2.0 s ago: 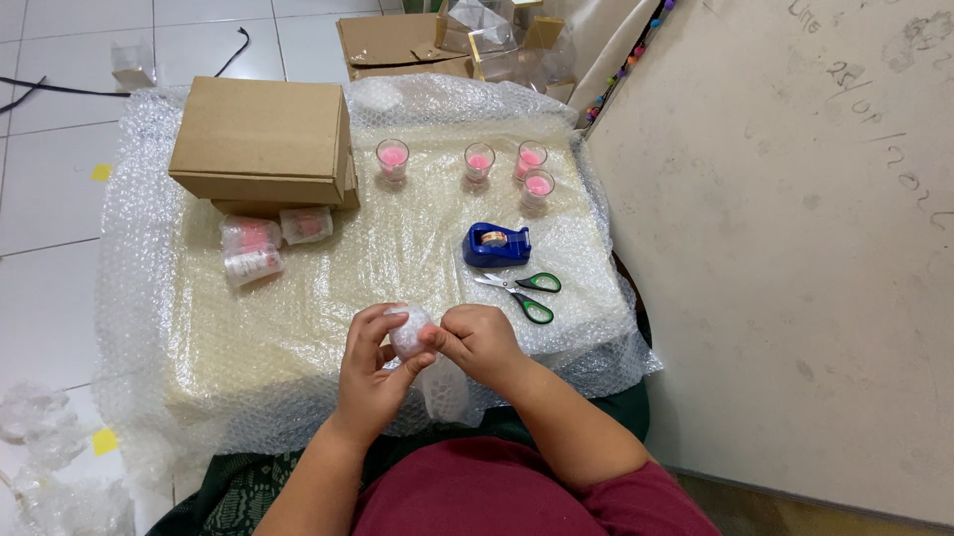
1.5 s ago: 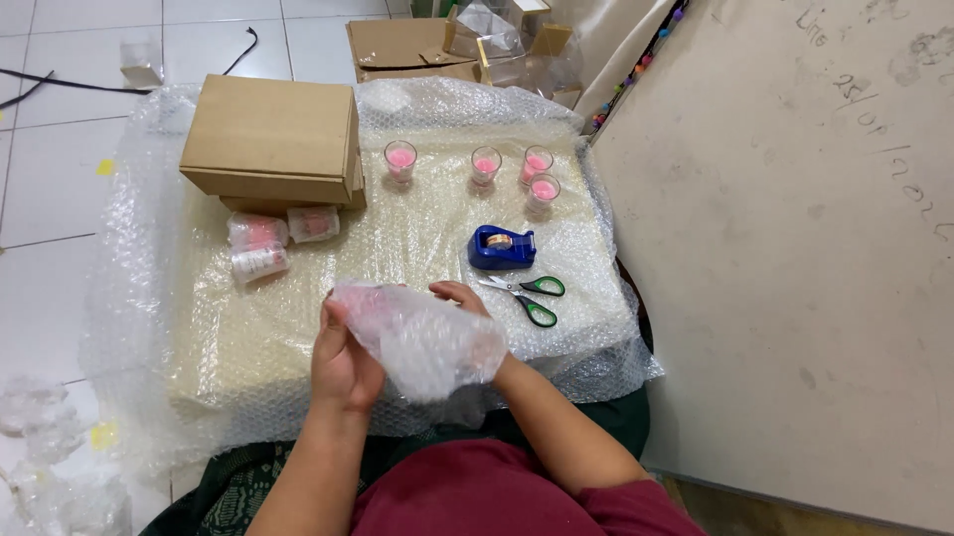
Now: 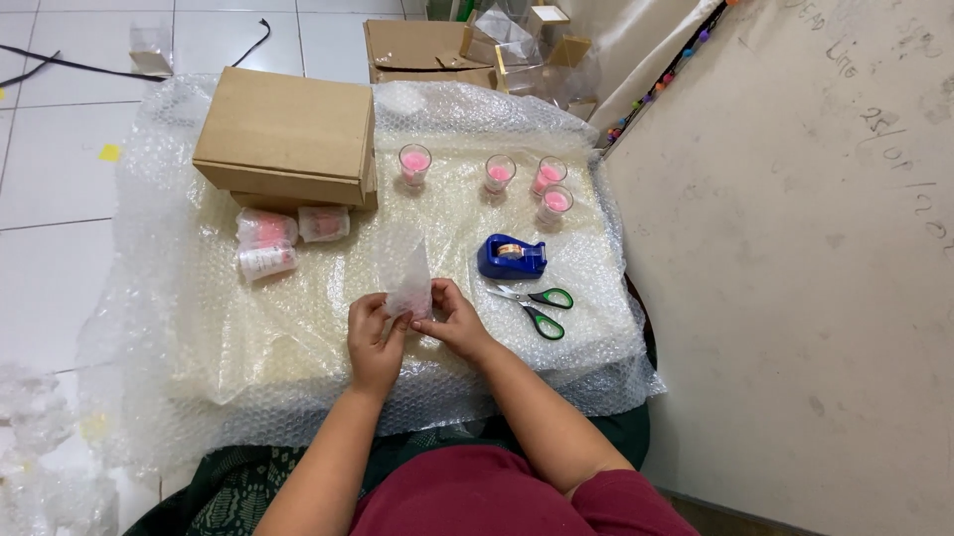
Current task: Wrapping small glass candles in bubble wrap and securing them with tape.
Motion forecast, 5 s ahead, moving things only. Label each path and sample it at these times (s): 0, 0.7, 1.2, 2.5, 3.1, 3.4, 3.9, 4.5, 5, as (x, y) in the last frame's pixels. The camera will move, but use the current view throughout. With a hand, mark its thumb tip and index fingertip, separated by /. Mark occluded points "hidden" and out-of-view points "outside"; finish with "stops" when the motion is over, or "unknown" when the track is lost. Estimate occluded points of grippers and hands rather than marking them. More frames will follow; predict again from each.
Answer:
pink glass candle in bubble wrap: (408, 301) (410, 302) (408, 305) (423, 323) (429, 318) (427, 318) (427, 312) (431, 317) (435, 326)
left hand: (413, 313)/(406, 319) (409, 311)/(405, 308) (414, 309)/(407, 295) (403, 301)/(396, 301) (422, 340)/(403, 318) (411, 327)/(409, 324) (425, 323)/(400, 304) (425, 307)/(407, 304) (423, 308)/(414, 309)
right hand: (411, 331)/(423, 288) (412, 333)/(424, 288) (416, 339)/(423, 293) (425, 306)/(440, 277) (445, 307)/(458, 266) (432, 344)/(443, 279) (419, 344)/(438, 280) (434, 309)/(438, 302) (440, 298)/(453, 301)

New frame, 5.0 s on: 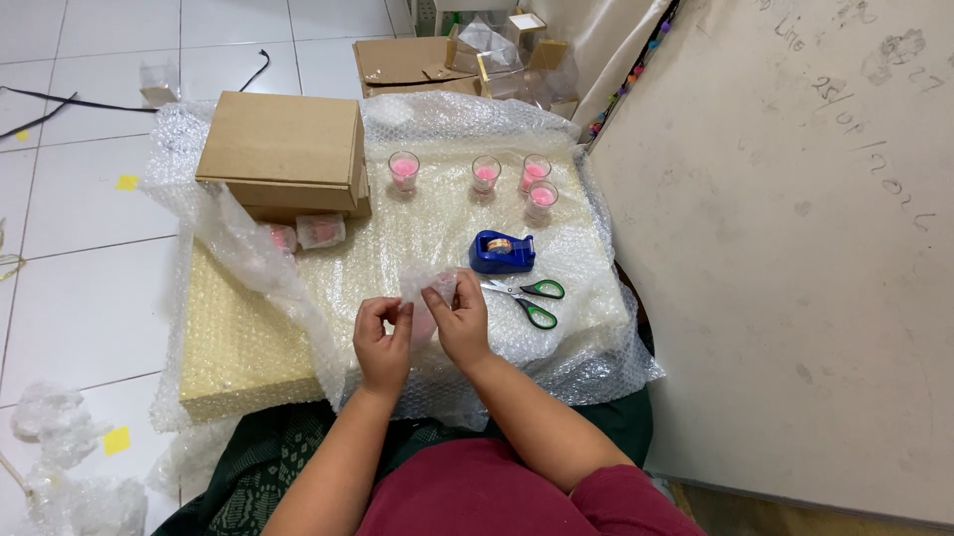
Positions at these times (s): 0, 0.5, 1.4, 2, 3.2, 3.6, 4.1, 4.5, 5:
left hand: (411, 301)/(402, 302) (430, 310)/(422, 303) (422, 317)/(413, 293) (415, 312)/(400, 308) (401, 299)/(390, 306) (389, 298)/(383, 303) (401, 299)/(393, 295) (420, 304)/(404, 288) (414, 332)/(413, 313)
right hand: (425, 290)/(438, 292) (429, 293)/(440, 275) (434, 302)/(443, 278) (418, 324)/(428, 322) (403, 336)/(430, 306) (401, 339)/(425, 309) (403, 339)/(427, 303) (414, 323)/(416, 302) (421, 323)/(424, 311)

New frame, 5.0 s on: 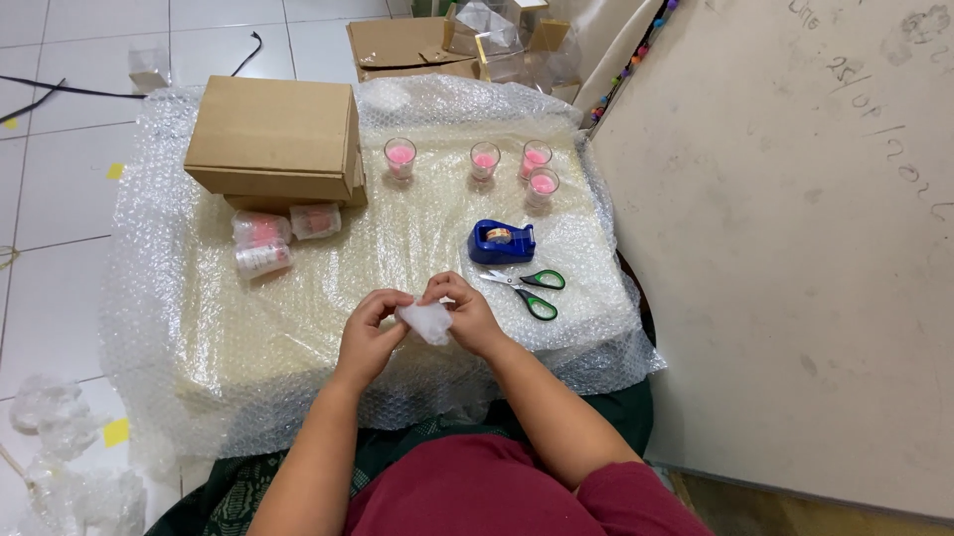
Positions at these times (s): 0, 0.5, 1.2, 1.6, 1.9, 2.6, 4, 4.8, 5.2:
left hand: (413, 324)/(411, 304) (414, 328)/(424, 315) (424, 343)/(423, 320) (412, 319)/(414, 318) (410, 310)/(393, 293) (412, 303)/(410, 286) (437, 329)/(414, 293) (429, 328)/(427, 321) (418, 337)/(430, 318)
right hand: (420, 314)/(422, 302) (437, 324)/(429, 328) (430, 341)/(430, 326) (425, 318)/(428, 310) (422, 312)/(434, 293) (425, 309)/(420, 294) (447, 286)/(449, 272) (432, 360)/(421, 362) (433, 357)/(423, 361)

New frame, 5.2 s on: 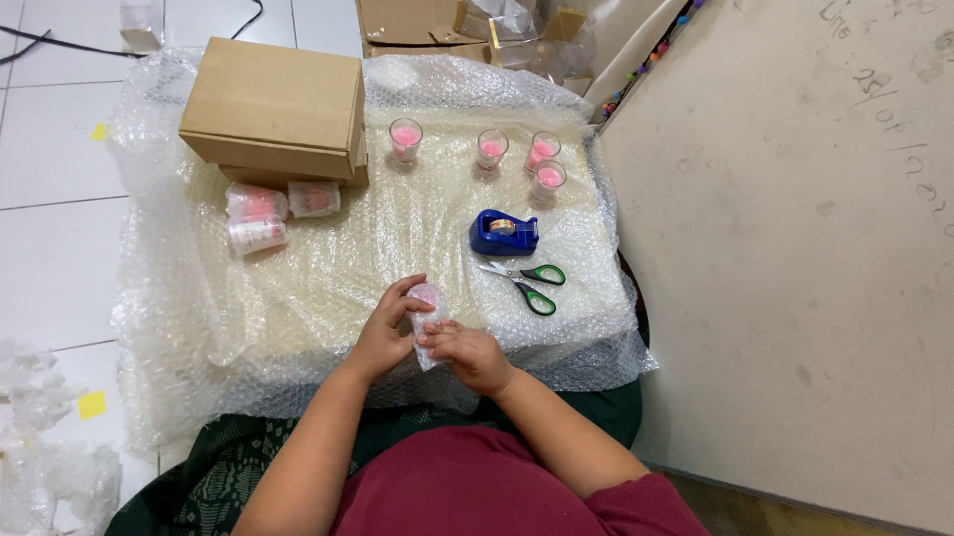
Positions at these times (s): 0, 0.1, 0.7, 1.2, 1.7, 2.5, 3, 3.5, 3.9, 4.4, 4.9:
left hand: (422, 329)/(435, 310) (412, 337)/(435, 310) (418, 328)/(435, 304) (441, 330)/(431, 315) (439, 329)/(423, 294) (446, 329)/(418, 287) (398, 299)/(401, 301) (439, 323)/(412, 297) (418, 309)/(420, 306) (428, 320)/(423, 312) (416, 306)/(402, 293)
right hand: (438, 350)/(428, 353) (441, 351)/(430, 353) (446, 351)/(431, 355) (442, 267)/(444, 263) (447, 255)/(447, 256) (430, 302)/(441, 282) (463, 292)/(455, 258) (429, 303)/(447, 283) (448, 306)/(443, 299) (435, 314)/(439, 307) (433, 314)/(445, 313)

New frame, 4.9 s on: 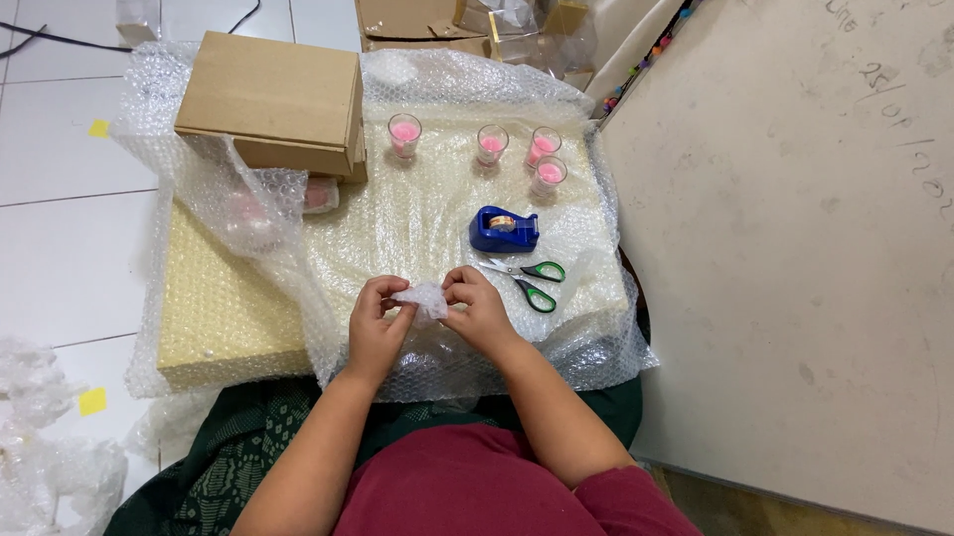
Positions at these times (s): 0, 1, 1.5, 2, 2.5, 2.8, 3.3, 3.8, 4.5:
left hand: (415, 303)/(401, 290) (424, 318)/(417, 312) (415, 300)/(413, 293) (416, 308)/(424, 282) (426, 311)/(425, 292) (417, 304)/(430, 294) (416, 302)/(425, 298) (441, 314)/(431, 293) (435, 297)/(439, 279)
right hand: (432, 311)/(444, 310) (434, 313)/(435, 296) (427, 323)/(429, 306) (428, 314)/(429, 298) (435, 311)/(432, 299) (429, 314)/(433, 306) (429, 309)/(432, 303) (429, 303)/(433, 298) (454, 307)/(446, 285)

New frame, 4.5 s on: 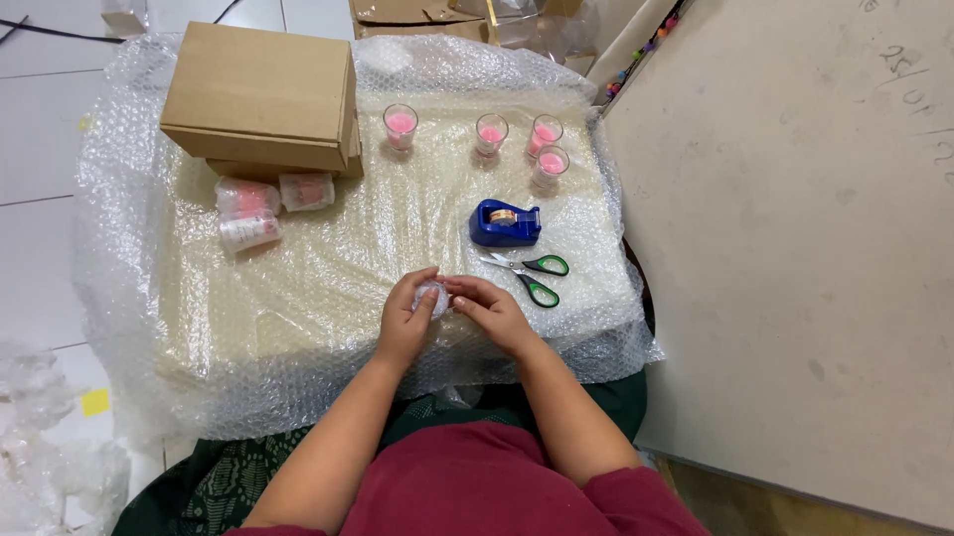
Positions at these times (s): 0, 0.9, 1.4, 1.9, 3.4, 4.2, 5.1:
pink glass candle in bubble wrap: (431, 299) (437, 301) hidden hidden (506, 279) (424, 306) (428, 308)
strip of clear tape: hidden hidden (532, 213) (558, 216) (573, 215) (424, 291) (432, 310)
left hand: (434, 290)/(438, 272) (433, 286)/(449, 288) (477, 264)/(488, 251) (479, 255)/(488, 230) (502, 266)/(521, 243) (420, 301)/(420, 273) (423, 306)/(423, 294)
right hand: (454, 300)/(446, 278) (526, 217)/(534, 217) (540, 206)/(539, 209) (575, 206)/(577, 210) (606, 202)/(597, 197) (426, 308)/(432, 259) (437, 315)/(437, 322)

